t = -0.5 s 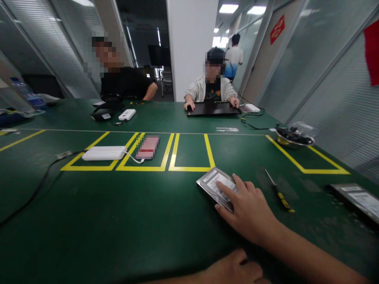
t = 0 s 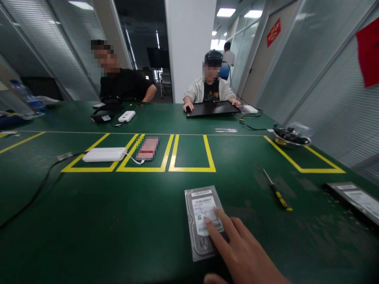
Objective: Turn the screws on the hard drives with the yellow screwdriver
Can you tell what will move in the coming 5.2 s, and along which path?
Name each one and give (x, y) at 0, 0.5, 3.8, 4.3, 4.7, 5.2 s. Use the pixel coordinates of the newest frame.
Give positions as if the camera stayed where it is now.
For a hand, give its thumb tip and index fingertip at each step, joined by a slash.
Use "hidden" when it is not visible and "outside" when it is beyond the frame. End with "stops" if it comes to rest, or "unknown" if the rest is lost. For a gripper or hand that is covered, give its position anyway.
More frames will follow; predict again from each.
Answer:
right hand: (209, 277)/(207, 222) (272, 200)/(269, 190) unknown

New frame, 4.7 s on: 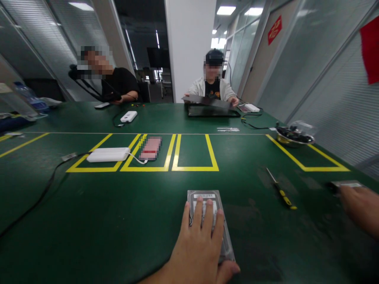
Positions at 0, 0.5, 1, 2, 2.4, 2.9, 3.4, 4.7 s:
silver hard drive with white label: (207, 226) (207, 226) (207, 226) (209, 219) (211, 212) (211, 213) stops
left hand: (239, 269)/(225, 213) (212, 227)/(212, 205) (214, 230)/(223, 230) (190, 187)/(187, 186) (190, 184)/(188, 183) (191, 180)/(190, 184) (190, 183)/(190, 184) (194, 186)/(192, 191)

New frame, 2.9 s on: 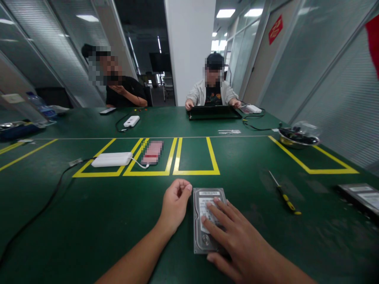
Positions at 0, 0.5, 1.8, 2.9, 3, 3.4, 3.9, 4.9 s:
yellow and black screwdriver: (285, 196) (285, 196) (285, 196) (285, 196) (285, 196) (283, 194) (255, 178) (218, 214)
left hand: (191, 185)/(190, 188) (190, 188)/(191, 189) (194, 191)/(192, 196) (194, 190)/(193, 195) stops
right hand: (215, 257)/(200, 220) (215, 259)/(200, 221) (213, 261)/(200, 221) (217, 238)/(210, 212) (241, 210)/(237, 199) (282, 193)/(283, 188) (257, 184)/(249, 181) (215, 269)/(207, 223)

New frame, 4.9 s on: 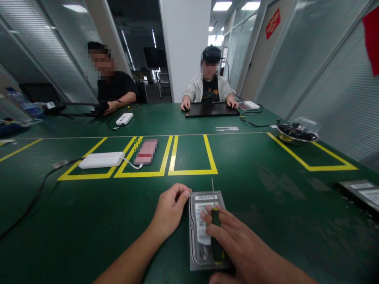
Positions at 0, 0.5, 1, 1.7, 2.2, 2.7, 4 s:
yellow and black screwdriver: (216, 219) (215, 220) (213, 222) (211, 223) (211, 223) (211, 223) (228, 205)
right hand: (214, 282)/(203, 229) (213, 278)/(202, 233) (209, 280)/(200, 238) (209, 279)/(202, 242) (207, 277)/(202, 242) (208, 278)/(202, 242) (230, 211)/(214, 190)

